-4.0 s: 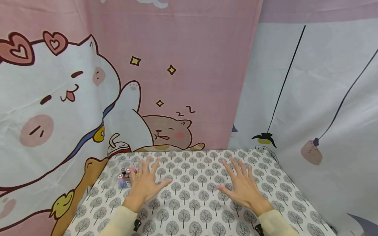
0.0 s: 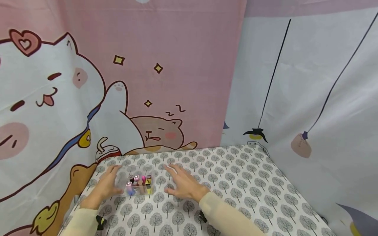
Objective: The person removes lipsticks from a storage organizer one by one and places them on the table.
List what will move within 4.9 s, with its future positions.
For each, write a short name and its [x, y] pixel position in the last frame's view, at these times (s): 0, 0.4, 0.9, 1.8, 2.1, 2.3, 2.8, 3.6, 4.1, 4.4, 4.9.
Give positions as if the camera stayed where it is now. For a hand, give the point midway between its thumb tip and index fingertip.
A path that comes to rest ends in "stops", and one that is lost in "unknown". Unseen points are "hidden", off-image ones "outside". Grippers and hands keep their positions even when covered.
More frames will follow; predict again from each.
clear plastic lipstick organizer: [136, 184] [139, 185] [144, 186] [153, 186] [157, 187] [161, 187] [169, 187] [184, 186] [189, 186] stops
yellow and black lipstick: [149, 186] [153, 186] [157, 186] [168, 188] [171, 189] [174, 189] [183, 188] [198, 188] [203, 187] stops
tan lipstick: [144, 187] [147, 188] [151, 189] [161, 190] [164, 190] [167, 191] [176, 190] [191, 189] [196, 189] stops
left hand: [126, 178] [129, 179] [135, 180] [144, 182] [146, 182] [149, 182] [158, 181] [174, 180] [179, 180] stops
right hand: [168, 178] [165, 177] [163, 178] [170, 179] [173, 179] [177, 179] [185, 178] [200, 177] [206, 177] stops

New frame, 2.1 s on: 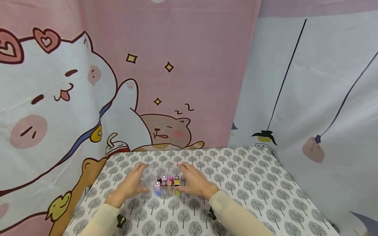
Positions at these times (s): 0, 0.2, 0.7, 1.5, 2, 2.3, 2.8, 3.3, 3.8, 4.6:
clear plastic lipstick organizer: [164, 184] [168, 184] [175, 184] [190, 184] [195, 184] stops
yellow and black lipstick: [177, 186] [181, 187] [189, 186] [205, 187] [210, 187] stops
tan lipstick: [170, 187] [174, 188] [182, 188] [197, 188] [202, 188] stops
left hand: [154, 179] [156, 179] [165, 178] [180, 178] [185, 179] [187, 179] stops
right hand: [180, 177] [183, 177] [192, 177] [207, 177] [212, 176] [214, 177] [214, 177] [212, 175] [208, 175] [213, 184]

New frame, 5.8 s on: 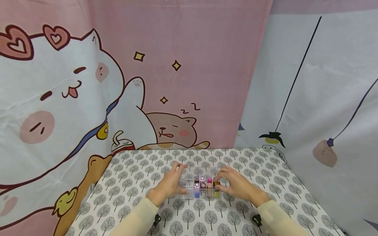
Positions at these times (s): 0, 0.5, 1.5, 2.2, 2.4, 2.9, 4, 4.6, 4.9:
yellow and black lipstick: [217, 189] [217, 187] [218, 182] [220, 175] [222, 172] [227, 168] [234, 174] stops
right hand: [220, 186] [220, 184] [221, 175] [225, 169] [227, 167] [232, 164] [238, 170] stops

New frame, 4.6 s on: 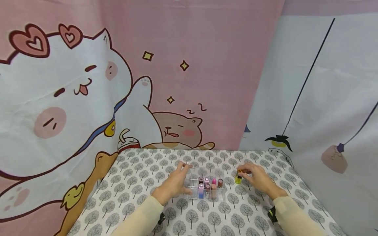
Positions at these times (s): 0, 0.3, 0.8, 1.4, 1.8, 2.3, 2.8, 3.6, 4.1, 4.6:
right hand: [242, 173] [242, 173] [241, 171] [234, 177] [226, 181] [221, 183] [218, 186] [218, 189] stops

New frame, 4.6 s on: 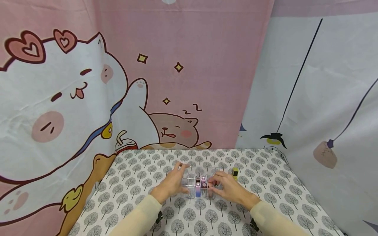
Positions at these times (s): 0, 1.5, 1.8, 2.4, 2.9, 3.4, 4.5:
tan lipstick: [211, 188] [213, 182] [214, 179] [219, 173] [226, 168] [233, 164] [242, 165]
right hand: [214, 187] [218, 178] [219, 175] [224, 171] [231, 165] [239, 159] [248, 161]

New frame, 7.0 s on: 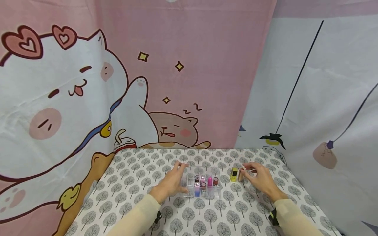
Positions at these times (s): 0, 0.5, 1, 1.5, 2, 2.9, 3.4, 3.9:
right hand: [247, 169] [247, 168] [239, 167] [228, 173] [218, 178] [208, 187] stops

